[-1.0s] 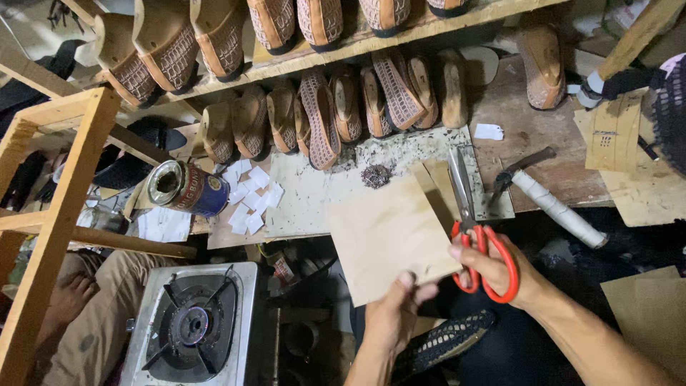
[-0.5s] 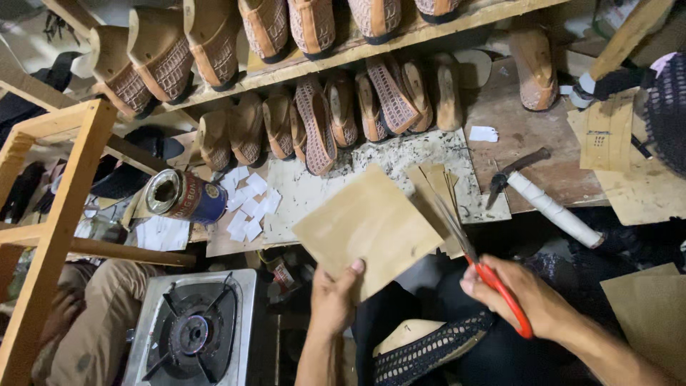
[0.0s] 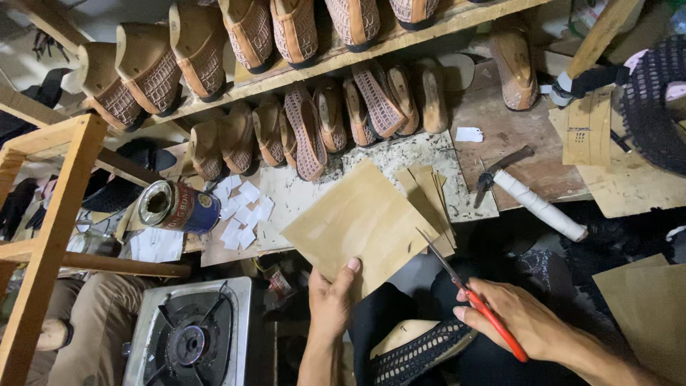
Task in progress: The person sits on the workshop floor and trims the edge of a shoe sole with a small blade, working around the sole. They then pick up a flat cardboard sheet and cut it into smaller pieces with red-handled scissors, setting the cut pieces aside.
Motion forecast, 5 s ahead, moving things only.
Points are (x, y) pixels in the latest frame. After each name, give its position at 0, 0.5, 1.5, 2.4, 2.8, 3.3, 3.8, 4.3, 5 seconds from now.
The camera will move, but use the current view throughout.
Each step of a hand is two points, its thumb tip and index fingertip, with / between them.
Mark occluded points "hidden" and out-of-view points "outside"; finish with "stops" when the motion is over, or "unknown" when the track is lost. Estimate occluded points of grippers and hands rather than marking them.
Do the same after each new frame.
red-handled scissors: (464, 288) (465, 287) (459, 278) (462, 271) (464, 254) (441, 230) (454, 281) (453, 280) (448, 273)
tan cardboard sheet: (359, 229) (374, 233) (387, 243) (381, 245) (403, 256) (389, 236) (362, 218) (368, 222) (381, 235)
left hand: (354, 263)/(348, 247) (366, 269)/(365, 258) (377, 278)/(376, 261) (369, 273)/(368, 256) (393, 281)/(392, 259) (381, 262)/(378, 240) (362, 245)/(358, 231) (369, 249)/(366, 235) (382, 262)/(382, 245)
right hand: (457, 312)/(466, 299) (458, 310)/(471, 305) (452, 302)/(471, 314) (465, 302)/(474, 311) (460, 280)/(472, 288) (436, 251)/(442, 250) (448, 304)/(454, 289) (445, 300)/(464, 299) (437, 291)/(457, 295)

